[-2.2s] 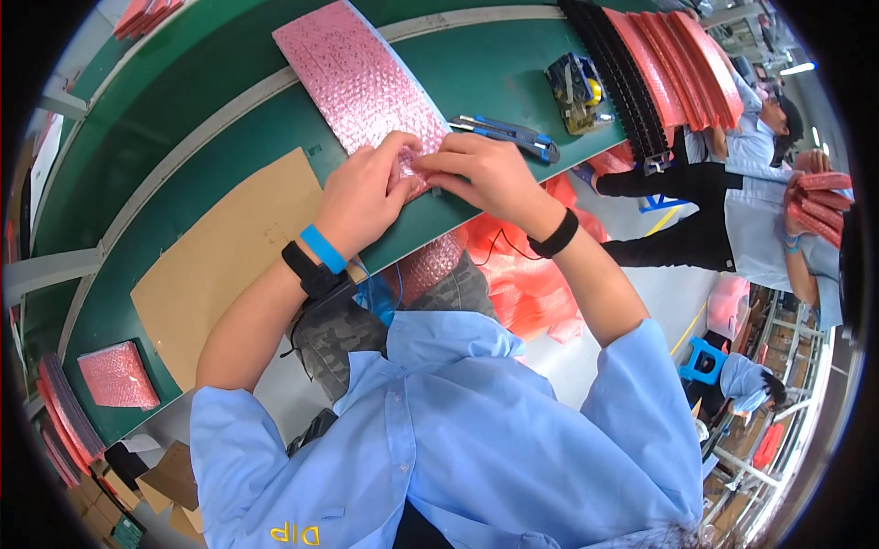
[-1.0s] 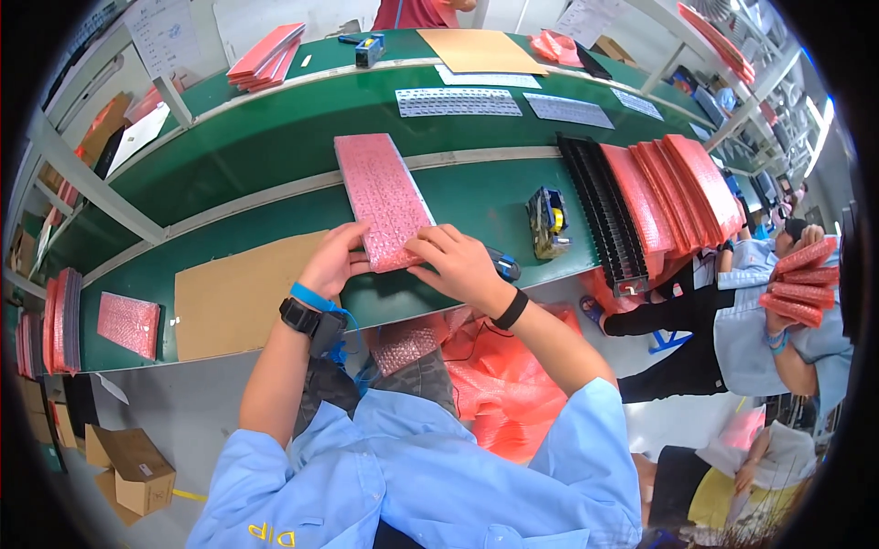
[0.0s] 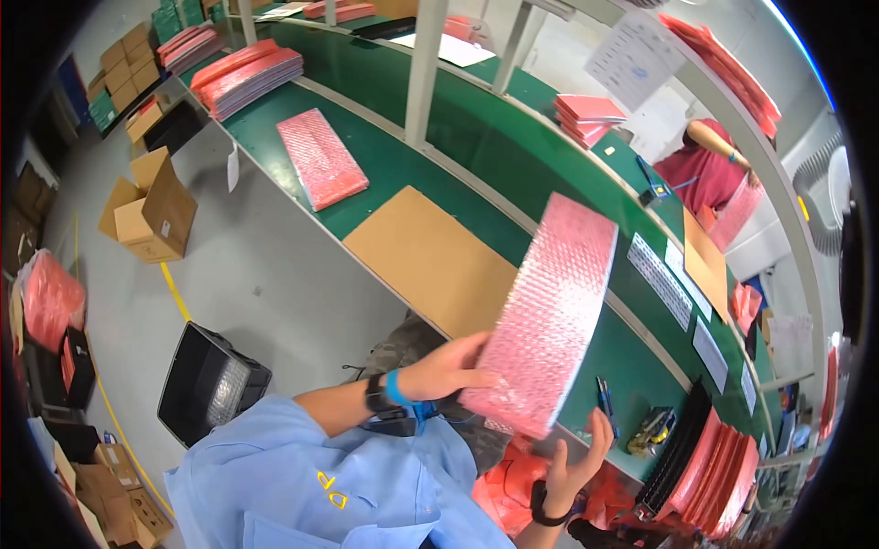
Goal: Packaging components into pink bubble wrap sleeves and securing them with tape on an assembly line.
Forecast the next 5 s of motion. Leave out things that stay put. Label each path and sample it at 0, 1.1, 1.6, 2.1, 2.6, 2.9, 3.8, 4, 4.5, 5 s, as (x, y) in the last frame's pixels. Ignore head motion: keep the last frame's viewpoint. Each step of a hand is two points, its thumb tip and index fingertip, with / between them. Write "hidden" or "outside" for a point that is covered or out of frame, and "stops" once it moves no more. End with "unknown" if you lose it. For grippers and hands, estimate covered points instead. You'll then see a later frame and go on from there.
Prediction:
circuit boards wrapped in pink bubble wrap: (547, 313) (319, 160) stops
long pink bubble wrap strip: (511, 487) (511, 487) (511, 487) (511, 487) (503, 491) (523, 498) (556, 530) (559, 519) (577, 384) (482, 185)
white circuit board with black sockets: (661, 280) (661, 280) (661, 280) (661, 280) (661, 280) (661, 280) (661, 280) (661, 280) (661, 280) (591, 231)
left hand: (500, 378)/(515, 334) (309, 184)/(304, 172) (370, 388)/(390, 377) (379, 401)/(391, 398) (332, 345)/(332, 339) (357, 340)/(362, 335) (481, 501)/(497, 485) (497, 499)/(509, 486) (467, 407)/(489, 395) (390, 304)/(397, 296)
right hand: (556, 437)/(589, 414) (590, 454)/(599, 432) (497, 478)/(497, 473) (449, 474)/(454, 474) (449, 411)/(451, 411) (468, 417)/(470, 413) (528, 517)/(538, 512) (538, 529)/(548, 521) (585, 482)/(598, 452) (598, 244)/(613, 207)

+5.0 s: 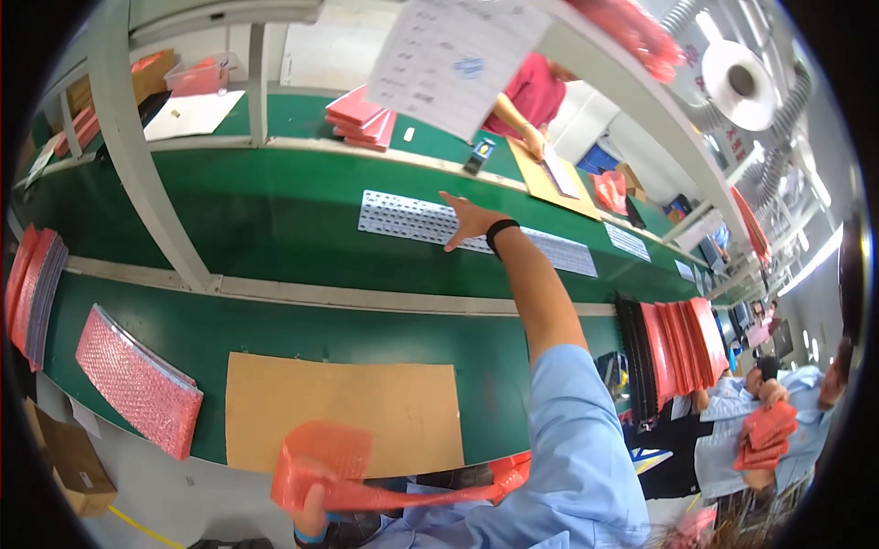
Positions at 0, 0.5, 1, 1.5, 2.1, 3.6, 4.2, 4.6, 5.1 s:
long pink bubble wrap strip: (343, 474) (333, 496) (358, 496) (341, 479) (341, 499) (415, 515) (414, 521) outside outside
white circuit board with black sockets: (426, 221) (409, 221) (400, 217) (390, 213) (396, 237) (284, 407) stops
white circuit board with fine markings: (558, 251) (558, 251) (558, 251) (558, 251) hidden (484, 237) (453, 316) (383, 422) (384, 429)
left hand: (314, 480)/(312, 467) (329, 483)/(326, 471) (389, 490)/(382, 456) (371, 480)/(378, 460) (376, 494)/(372, 482) (446, 536)/(448, 510) (441, 540)/(436, 506) outside outside
right hand: (449, 248)/(443, 198) (431, 249)/(428, 195) (427, 244)/(424, 194) (413, 236)/(413, 187) (397, 260)/(422, 202) (499, 263)/(487, 213) (415, 306)/(474, 245) (350, 430)/(404, 399) (487, 522)/(459, 517)

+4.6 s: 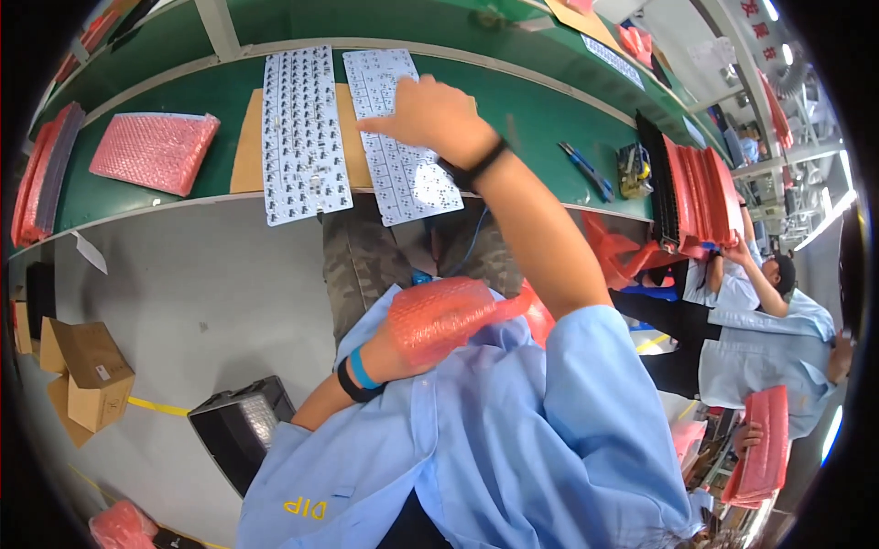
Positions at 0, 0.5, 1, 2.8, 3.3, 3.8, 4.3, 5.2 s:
long pink bubble wrap strip: (446, 316) (494, 318) (616, 176) (458, 176) (440, 252) (562, 110) (601, 117) (541, 200)
left hand: (469, 340)/(488, 308) (506, 361)/(533, 343) (545, 263)/(549, 253) unknown
right hand: (364, 141)/(422, 124) (509, 268)/(477, 270) (677, 145)/(672, 91) (602, 327)/(606, 319) (595, 395)/(592, 389) (609, 268)/(635, 230) (619, 160)/(610, 145) (548, 264)/(551, 261)

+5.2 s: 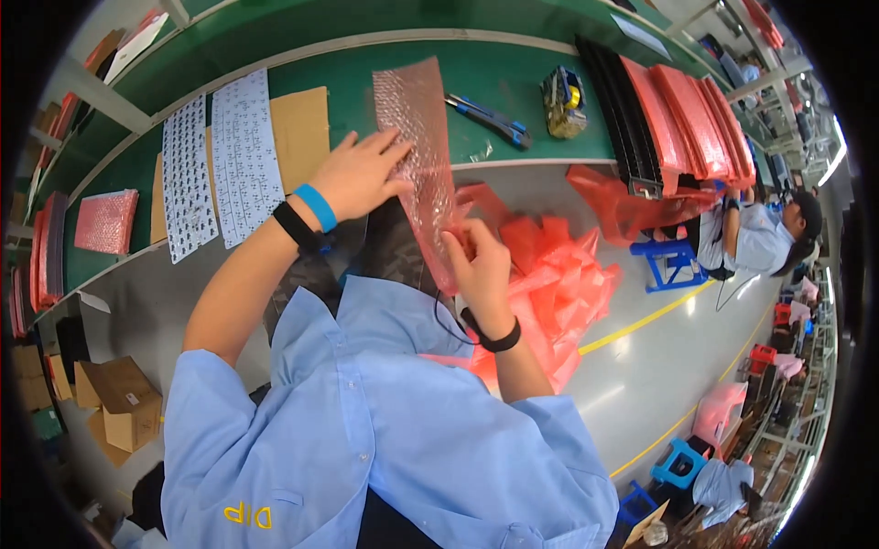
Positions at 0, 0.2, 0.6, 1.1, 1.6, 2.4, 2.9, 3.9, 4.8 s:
long pink bubble wrap strip: (423, 165) (425, 162) (440, 160) (445, 195) (429, 206) (460, 173) (426, 177) (399, 212) (382, 96)
left hand: (403, 191)/(409, 145) (395, 180)/(399, 130) (456, 240)/(446, 206) (430, 263)/(440, 246) (409, 254)/(420, 224) (416, 279)/(430, 234) (397, 109)/(405, 85) outside (375, 166)/(385, 144)
right hand: (450, 238)/(456, 234) (463, 272)/(468, 262) (461, 271)/(476, 266) (467, 258)/(474, 262) (466, 289)/(470, 280) (438, 255)/(438, 239) (446, 303)/(447, 292) (518, 392)/(519, 382) (383, 174)/(370, 140)

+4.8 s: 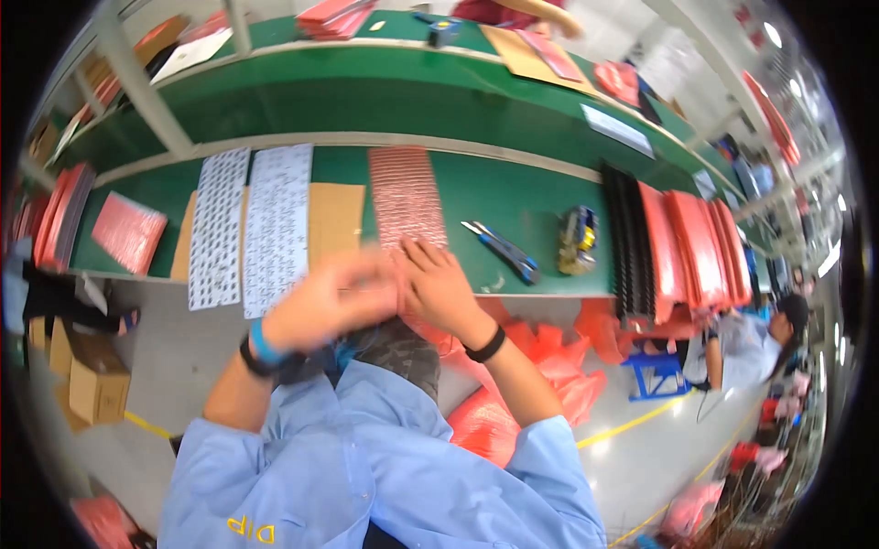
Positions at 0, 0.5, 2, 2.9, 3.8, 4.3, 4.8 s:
long pink bubble wrap strip: (408, 213) (394, 207) (414, 151) (448, 344) (442, 333) (443, 326) (445, 318)
white circuit board with fine markings: (277, 229) (273, 243) (399, 253) (419, 220) stops
blue and black utility knife: (503, 251) (503, 251) (503, 251) (503, 251) (504, 219) (492, 226) (492, 226)
left hand: (394, 304)/(405, 279) (276, 326)/(291, 329) (390, 350)/(401, 345) (428, 322)/(426, 302) (440, 325)/(451, 307) (428, 314)/(440, 300) (424, 327)/(434, 311)
right hand: (396, 287)/(390, 253) (405, 267)/(391, 244) (414, 202)/(438, 183) (403, 254)/(434, 204) (509, 245)/(522, 220) (466, 314)/(473, 313) (486, 289)/(479, 308)

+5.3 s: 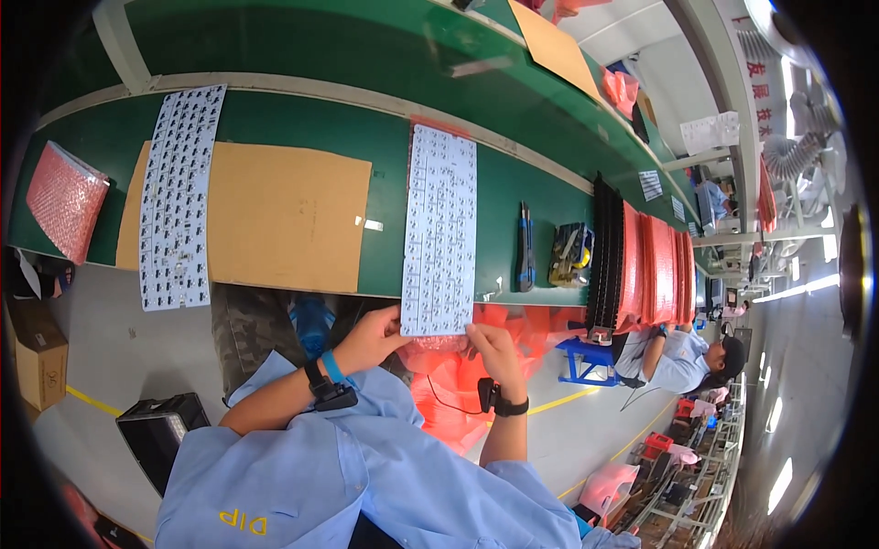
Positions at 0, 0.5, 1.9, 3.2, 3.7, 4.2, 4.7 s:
long pink bubble wrap strip: (434, 347) (432, 353) (396, 352) (397, 338) (393, 342) (399, 340) (399, 351)
white circuit board with fine markings: (441, 231) (436, 227) (420, 223) (411, 212) (419, 205) (414, 211) (418, 217)
left hand: (413, 334)/(420, 315) (406, 342)/(413, 315) (374, 330)/(384, 318) (379, 331)/(386, 314) (384, 364)/(390, 352) (376, 316)/(390, 308) (377, 322)/(392, 312)
right hand: (471, 328)/(465, 342) (442, 301)/(455, 228) (448, 166)/(444, 140) (417, 188)/(417, 148) (410, 317)/(384, 268) (447, 159)/(444, 131) (436, 134)/(443, 127)

